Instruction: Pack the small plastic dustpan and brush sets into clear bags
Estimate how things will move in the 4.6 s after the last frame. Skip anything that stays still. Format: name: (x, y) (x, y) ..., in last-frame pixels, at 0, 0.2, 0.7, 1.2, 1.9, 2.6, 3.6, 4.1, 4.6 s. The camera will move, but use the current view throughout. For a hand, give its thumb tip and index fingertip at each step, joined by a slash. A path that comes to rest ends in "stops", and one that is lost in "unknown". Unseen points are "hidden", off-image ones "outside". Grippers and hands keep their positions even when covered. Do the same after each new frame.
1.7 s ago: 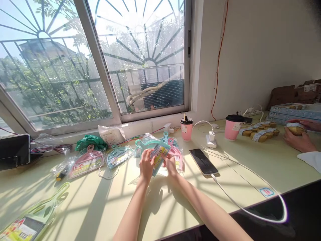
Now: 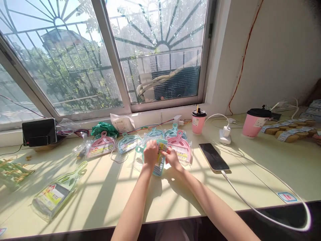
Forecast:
mint green dustpan and brush set in clear bag: (157, 155) (159, 156) (158, 154) (164, 151) (165, 150) (161, 154) (163, 151) (171, 139) (172, 139)
left hand: (154, 145)/(157, 146) (155, 145)/(159, 146) (156, 150)/(163, 146) (159, 150)/(166, 143) (163, 149)/(164, 147) (158, 142)/(156, 136) (158, 142)/(155, 134) (170, 147)/(160, 143) (167, 147)/(155, 144)
right hand: (157, 150)/(162, 154) (159, 150)/(165, 155) (160, 149)/(166, 155) (170, 140)/(168, 149) (169, 141)/(168, 146) (162, 145)/(163, 150) (165, 143)/(167, 148) (180, 136)/(181, 143) (181, 137)/(181, 142)

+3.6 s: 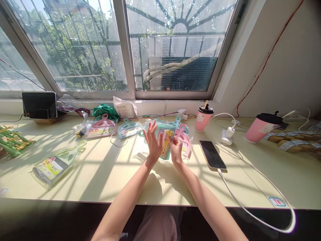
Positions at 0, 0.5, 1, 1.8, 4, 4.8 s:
mint green dustpan and brush set in clear bag: (163, 141) (172, 131) (174, 131) (158, 131) (175, 128) (173, 131)
left hand: (159, 132)/(158, 124) (170, 139)/(160, 133) (167, 138)/(155, 134) (156, 139)/(157, 139) (174, 144)/(173, 143) (173, 139)/(165, 129)
right hand: (166, 134)/(167, 139) (183, 129)/(182, 137) (183, 130)/(182, 135) (167, 136)/(162, 140) (186, 131)/(185, 135) (179, 132)/(182, 134)

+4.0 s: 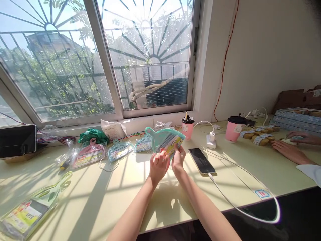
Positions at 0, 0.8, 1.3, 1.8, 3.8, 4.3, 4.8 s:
mint green dustpan and brush set in clear bag: (165, 141) (163, 145) (162, 146) (159, 146) (152, 148) (170, 140) (167, 141)
left hand: (166, 158)/(166, 157) (164, 153)/(156, 144) (163, 153)/(155, 145) (162, 152)/(153, 144) unknown
right hand: (175, 142)/(174, 147) (169, 145)/(172, 146) (167, 144)/(170, 144) (162, 144)/(165, 142) (156, 150)/(158, 140) (170, 143)/(172, 140) (169, 144)/(173, 141)

